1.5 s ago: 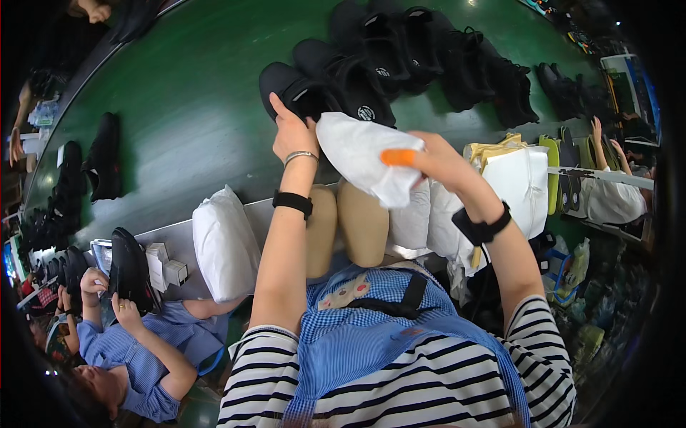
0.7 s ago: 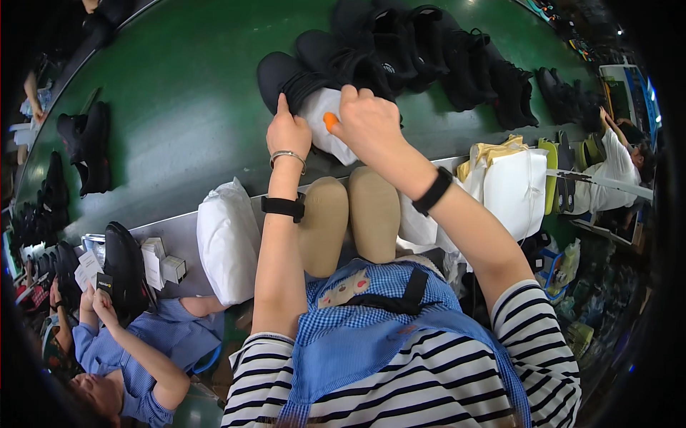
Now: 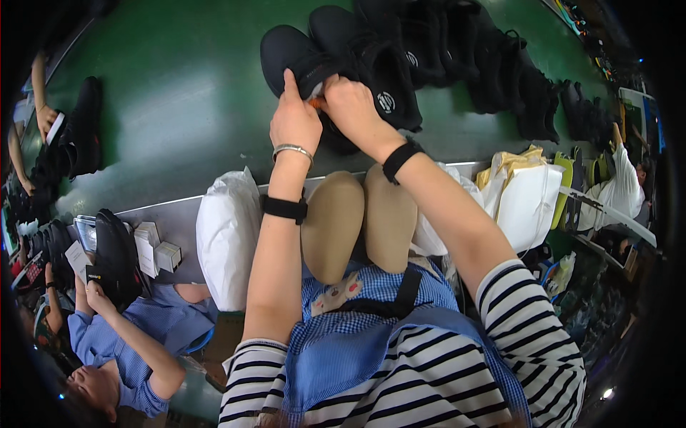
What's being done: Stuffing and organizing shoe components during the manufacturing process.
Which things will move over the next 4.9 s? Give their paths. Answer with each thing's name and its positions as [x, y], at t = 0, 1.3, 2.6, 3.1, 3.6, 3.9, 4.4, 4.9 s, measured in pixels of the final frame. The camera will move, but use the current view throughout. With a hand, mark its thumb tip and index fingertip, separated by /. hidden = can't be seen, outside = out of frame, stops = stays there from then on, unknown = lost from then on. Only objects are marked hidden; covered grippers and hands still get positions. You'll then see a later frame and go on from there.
black sneaker: [302, 75] [284, 75] [322, 123] stops
tissue-wrapped shoe insert: [316, 92] [301, 108] stops
tan cardboard shoe insert: [389, 219] [389, 219] [425, 255] [467, 226] [495, 201] [493, 203] [485, 208] [521, 204]
white tissue paper sheet: [530, 205] [530, 205] [530, 205] [530, 205] [538, 217] [533, 191] [528, 194] [543, 204]
left hand: [307, 107]/[290, 76] [293, 101]/[260, 77] [402, 157]/[391, 150] [465, 230]/[460, 215] [498, 190]/[494, 185] [497, 190]/[492, 183] [496, 184]/[490, 170] [526, 172]/[529, 177]
right hand: [328, 94]/[333, 90] [304, 122]/[292, 122] [422, 212]/[421, 201] [505, 207]/[515, 197] [548, 225]/[545, 208] [528, 212]/[525, 194] [540, 214]/[534, 200] [522, 217]/[525, 206]

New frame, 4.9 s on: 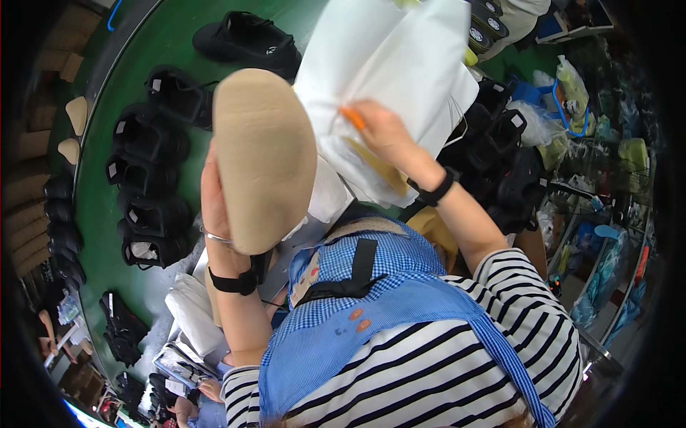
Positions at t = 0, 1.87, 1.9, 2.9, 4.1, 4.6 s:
tan cardboard shoe insert: [264, 158] [365, 170] [367, 169] [219, 184] [206, 224] [263, 281]
white tissue paper sheet: [381, 75] [435, 42] [440, 40] [223, 183] [209, 221] [268, 277]
left hand: [214, 148]/[242, 131] [333, 152]/[334, 165] [335, 152]/[334, 164] [220, 214]/[224, 198] [205, 227]/[198, 217] [228, 313]/[246, 228]
right hand: [359, 122]/[350, 108] [449, 12]/[429, 11] [455, 2]/[431, 0] [238, 229]/[211, 209] [229, 219]/[210, 167] [299, 254]/[290, 261]

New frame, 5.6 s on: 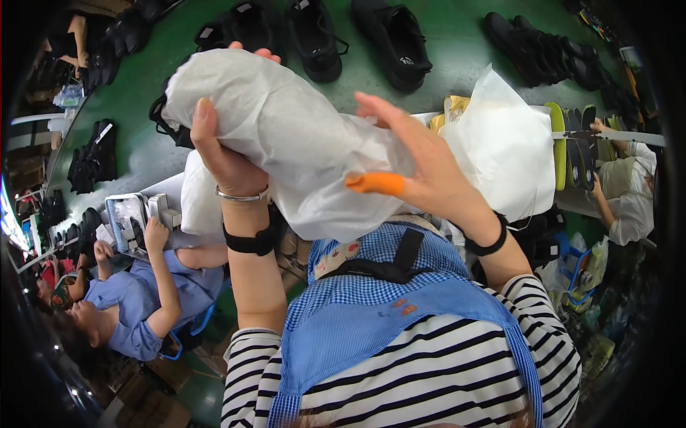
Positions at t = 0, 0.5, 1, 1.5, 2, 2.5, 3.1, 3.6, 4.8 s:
tan cardboard shoe insert: [268, 123] [261, 112] [293, 115] [304, 241] [299, 256] [335, 168] [336, 139] [270, 105] [395, 71]
white tissue paper sheet: [284, 139] [285, 116] [310, 115] [319, 240] [299, 256] [335, 168] [336, 139] [270, 105] [395, 71]
black sneaker: [215, 90] [215, 90] [215, 90] [215, 90] [215, 90] [215, 90] [215, 90] [215, 90] [247, 82]
left hand: [202, 101]/[239, 50] [200, 99]/[214, 84] [202, 113]/[235, 87] [244, 246]/[269, 171] [243, 328]/[231, 186] [288, 164]/[319, 154] [311, 144]/[328, 134] [243, 95]/[310, 90] [271, 82]/[265, 74]
right hand: [364, 174]/[362, 104] [346, 171]/[375, 117] [358, 170]/[351, 151] [450, 215]/[439, 202] [393, 225]/[360, 229] [377, 204]/[359, 191] [381, 178]/[368, 164] [355, 133]/[344, 125] [390, 101]/[409, 92]

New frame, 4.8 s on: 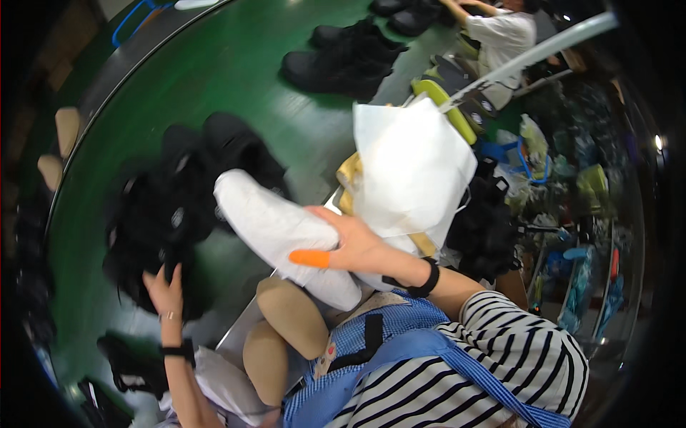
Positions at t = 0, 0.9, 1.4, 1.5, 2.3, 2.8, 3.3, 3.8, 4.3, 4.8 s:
tan cardboard shoe insert: [284, 235] [211, 276] [171, 252] [172, 257] hidden hidden [155, 298] stops
white tissue paper sheet: [284, 235] [211, 276] [171, 252] [172, 257] hidden hidden [155, 298] stops
black sneaker: [159, 280] [168, 242] [169, 245] [167, 250] [185, 245] [169, 253] [172, 300] stops
stack of tan shoe inserts: [265, 362] [265, 362] [265, 362] [265, 362] [265, 362] [265, 362] [265, 362] [253, 357] [243, 375] [243, 375]
stack of tan shoe inserts: [293, 317] [293, 317] [293, 317] [293, 317] [293, 317] [293, 317] [293, 317] [293, 317] [273, 309] [262, 345]
stack of white wrapped inserts: [322, 279] [322, 279] [322, 279] [322, 279] [322, 279] [322, 279] [322, 279] [316, 277] [306, 271] [308, 285]
stack of white wrapped inserts: [361, 277] [361, 277] [361, 277] [361, 277] [361, 277] [361, 277] [361, 277] [361, 277] [361, 277] [354, 261]
left hand: [177, 267]/[165, 261] [164, 243]/[159, 231] [156, 234]/[153, 221] [155, 237]/[151, 224] [157, 243]/[142, 230] [159, 251]/[138, 244] [227, 390]/[204, 389] [269, 355]/[229, 357] [299, 311]/[255, 298] [277, 283]/[268, 271]
right hand: [300, 259]/[303, 215] [238, 254]/[244, 249] [181, 258]/[182, 231] [189, 261]/[191, 233] [177, 237]/[183, 229] [166, 246]/[168, 236] [281, 278]/[269, 266] [323, 260]/[308, 234] [335, 297]/[313, 259] [349, 296]/[326, 265]

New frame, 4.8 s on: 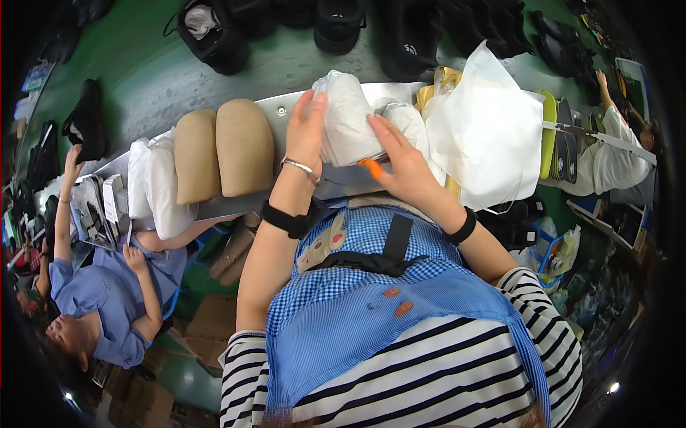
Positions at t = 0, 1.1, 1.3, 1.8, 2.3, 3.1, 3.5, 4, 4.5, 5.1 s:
stack of white wrapped inserts: [345, 118] [412, 137] [448, 198] [442, 311] [429, 317] [433, 301] [433, 301] hidden hidden hidden
stack of white wrapped inserts: [405, 131] [478, 163] [483, 233] [432, 330] [418, 322] [426, 316] [426, 316] hidden hidden hidden
left hand: [319, 96]/[315, 90] [413, 117]/[409, 114] [457, 176]/[450, 169] [446, 314]/[450, 290] [426, 321]/[441, 302] [445, 304]/[444, 302] [365, 314]/[370, 317] [365, 328]/[370, 344] [243, 343]/[244, 341] [235, 320]/[237, 319]
right hand: [368, 164]/[376, 117] [469, 164]/[488, 150] [486, 240]/[491, 227] [431, 338]/[430, 332] [420, 328]/[412, 327] [335, 344]/[329, 341] [284, 315]/[279, 311] [218, 276]/[216, 273] [181, 344]/[179, 342] [208, 334]/[206, 330]

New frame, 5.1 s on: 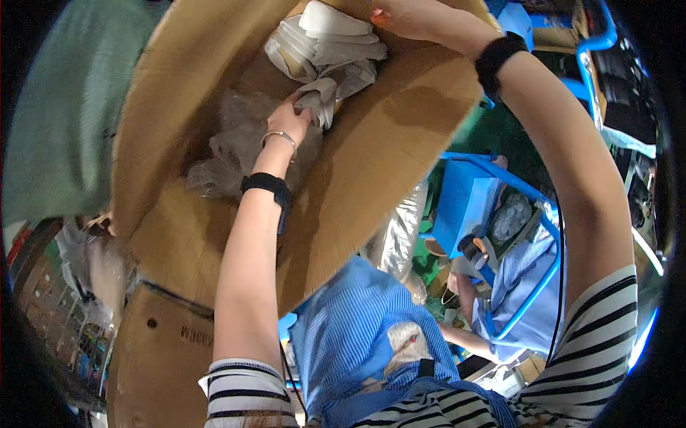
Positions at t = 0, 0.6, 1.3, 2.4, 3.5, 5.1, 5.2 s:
nested stack of white inserts: [305, 48] [289, 67] [278, 108] [285, 117] [434, 179] [424, 419] [422, 417]
crumpled bundle of white inserts: [341, 27] [341, 27] [311, 87] [325, 92] [576, 140] outside outside
left hand: [307, 109]/[297, 95] [279, 58]/[277, 66] [270, 83]/[256, 95] [299, 105]/[276, 116] [347, 159]/[341, 114] [419, 414]/[417, 410] [417, 412]/[414, 408]
right hand: [376, 20]/[382, 18] [319, 33]/[331, 16] [322, 66]/[335, 59] [335, 101]/[324, 60] [525, 154]/[549, 96] outside outside

